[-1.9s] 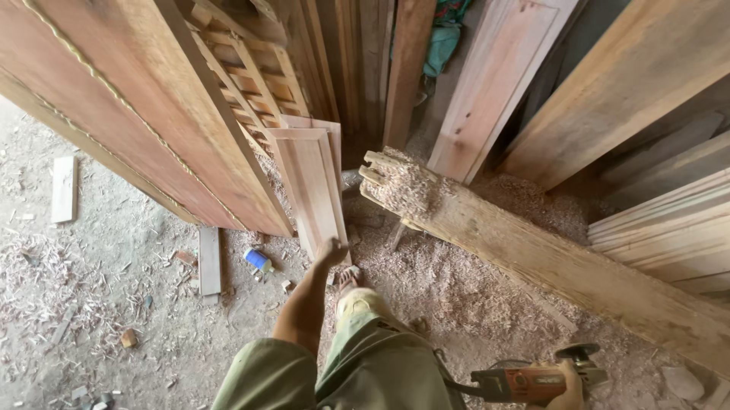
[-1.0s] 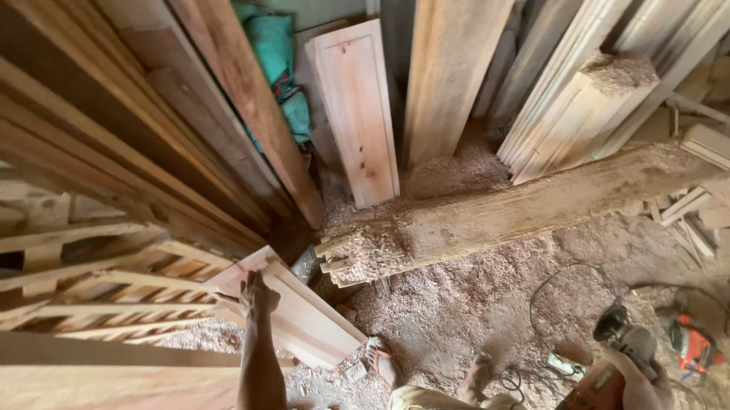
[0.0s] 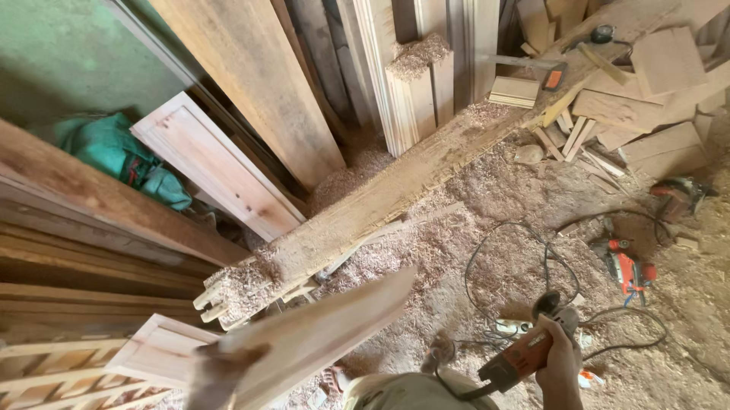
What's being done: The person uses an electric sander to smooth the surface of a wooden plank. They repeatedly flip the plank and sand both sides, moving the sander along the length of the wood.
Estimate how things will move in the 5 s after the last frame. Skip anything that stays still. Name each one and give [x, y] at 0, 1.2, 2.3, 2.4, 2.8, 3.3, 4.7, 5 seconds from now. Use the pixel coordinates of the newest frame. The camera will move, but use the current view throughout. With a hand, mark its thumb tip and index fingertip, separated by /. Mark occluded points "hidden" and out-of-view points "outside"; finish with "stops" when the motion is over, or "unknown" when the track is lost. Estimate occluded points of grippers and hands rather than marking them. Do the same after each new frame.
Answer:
light wooden panel with beveled edges: [314, 336] [361, 208] [338, 214] [338, 214] [331, 227] [326, 231] [335, 230] [335, 225]
orange electric disc sander: [529, 347] [598, 335] [468, 294] [462, 299] [426, 318] [395, 344] [393, 347] [395, 351]
left hand: [264, 345]/[263, 340] [390, 283]/[411, 280] [442, 344]/[436, 336] [437, 351]/[434, 342] [360, 287]/[336, 277] [368, 287]/[332, 271] [371, 286]/[338, 270] [374, 283]/[339, 268]
right hand: [545, 318]/[545, 317] [603, 307]/[607, 302] [473, 263]/[491, 247] [463, 261]/[480, 243] [406, 317]/[418, 290] [379, 353]/[380, 316] [378, 357]/[372, 320] [376, 360]/[372, 328]

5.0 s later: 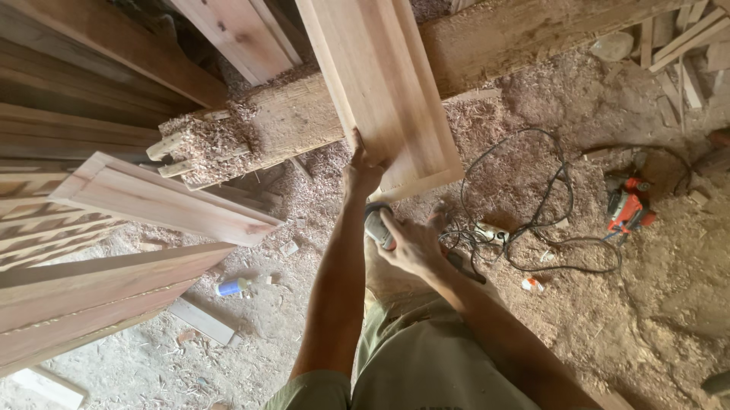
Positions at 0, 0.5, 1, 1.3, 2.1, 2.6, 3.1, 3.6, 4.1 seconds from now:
light wooden panel with beveled edges: [374, 66] [383, 74] [383, 74] [383, 76] [376, 68] [404, 88] [450, 58] [462, 55] [433, 64]
orange electric disc sander: [401, 239] [479, 218] [458, 221] [496, 222] [409, 243] [587, 214] [613, 220] [592, 200] [489, 194]
left hand: [390, 157]/[350, 128] [393, 160]/[352, 131] [392, 158]/[353, 130] [392, 160]/[352, 133] [386, 160]/[360, 138] [463, 167]/[464, 164] [431, 98]/[440, 99] [430, 114]/[438, 115] [302, 150]/[279, 142]
right hand: [378, 243]/[382, 210] [456, 214]/[477, 184] [435, 218]/[452, 189] [472, 212]/[497, 185] [390, 250]/[390, 216] [566, 192]/[605, 169] [594, 201]/[632, 180] [573, 183]/[604, 157] [463, 189]/[481, 157]

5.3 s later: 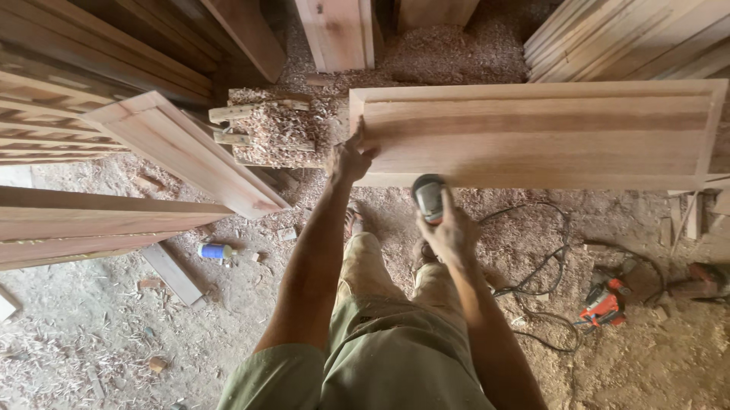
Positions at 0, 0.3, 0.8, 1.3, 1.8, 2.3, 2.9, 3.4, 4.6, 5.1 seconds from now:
light wooden panel with beveled edges: [530, 134] [531, 138] [537, 133] [539, 132] [535, 144] [531, 154] [536, 155] [543, 154] [539, 167] [540, 168]
orange electric disc sander: [440, 222] [495, 228] [402, 220] [365, 227] [464, 231] [570, 248] [550, 249] [474, 240] [700, 279] [664, 275]
left hand: [377, 145]/[358, 115] [378, 149]/[360, 122] [378, 149]/[361, 122] [379, 149]/[360, 117] [423, 156]/[409, 122] [473, 164]/[458, 130] [468, 166]/[456, 134] [459, 164]/[455, 134] [550, 192]/[528, 147] [548, 193]/[526, 148]
right hand: [422, 210]/[446, 186] [475, 214]/[506, 195] [382, 216]/[402, 182] [341, 224]/[356, 185] [442, 225]/[470, 195] [549, 239]/[580, 213] [528, 240]/[561, 215] [451, 233]/[473, 206] [675, 267]/[717, 249] [639, 265]/[681, 242]

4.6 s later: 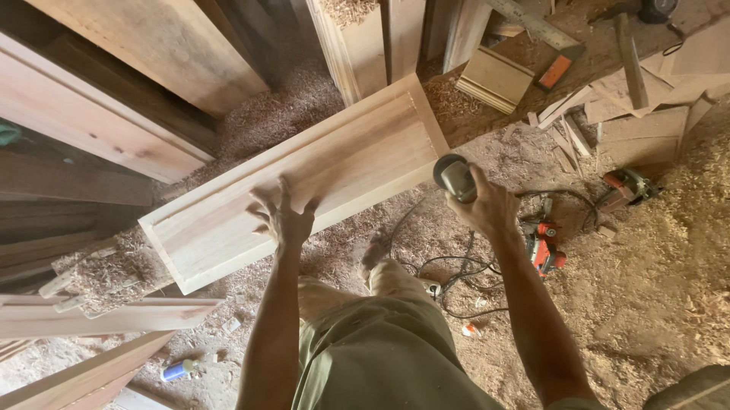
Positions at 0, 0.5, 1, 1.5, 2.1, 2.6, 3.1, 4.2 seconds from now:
light wooden panel with beveled edges: [299, 184] [299, 185] [296, 186] [304, 181] [310, 166] [313, 174] [267, 207] [230, 171]
orange electric disc sander: [473, 196] [445, 210] [445, 204] [401, 224] [307, 265] [344, 280] [399, 260] [344, 311]
left hand: [321, 198]/[281, 175] [319, 200]/[279, 177] [317, 200]/[277, 178] [316, 193]/[285, 174] [239, 211]/[241, 200] [211, 277]/[209, 275] [292, 327]/[301, 319] [266, 258]/[223, 239]
right hand: [450, 198]/[469, 165] [422, 213]/[437, 177] [423, 209]/[437, 175] [383, 231]/[391, 194] [290, 272]/[292, 235] [318, 272]/[337, 237] [373, 253]/[388, 216] [328, 318]/[335, 283]

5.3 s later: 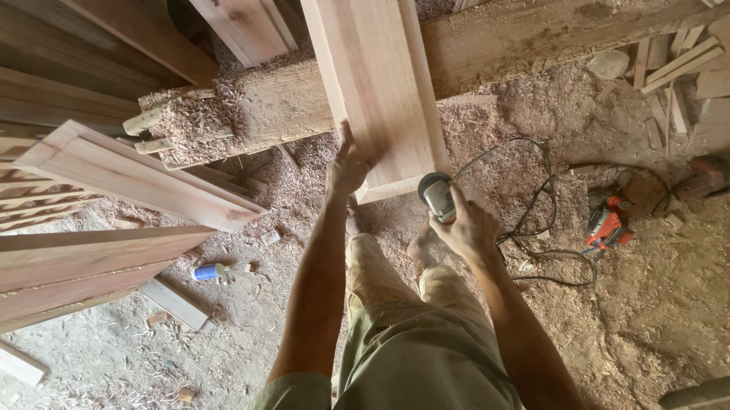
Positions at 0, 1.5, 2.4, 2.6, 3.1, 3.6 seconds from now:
light wooden panel with beveled edges: [374, 71] [375, 72] [363, 58] [365, 55] [366, 58] [390, 56]
orange electric disc sander: [453, 216] [427, 227] [471, 222] [496, 232] [446, 223] [410, 244]
left hand: [375, 157]/[343, 120] [373, 156]/[353, 128] [356, 161]/[367, 147] [356, 161]/[371, 147] [356, 165]/[369, 161] [395, 156]/[365, 120]
right hand: [432, 217]/[452, 184] [407, 227]/[422, 193] [450, 215]/[472, 190] [471, 228]/[500, 201] [425, 223]/[442, 188] [391, 249]/[400, 214]

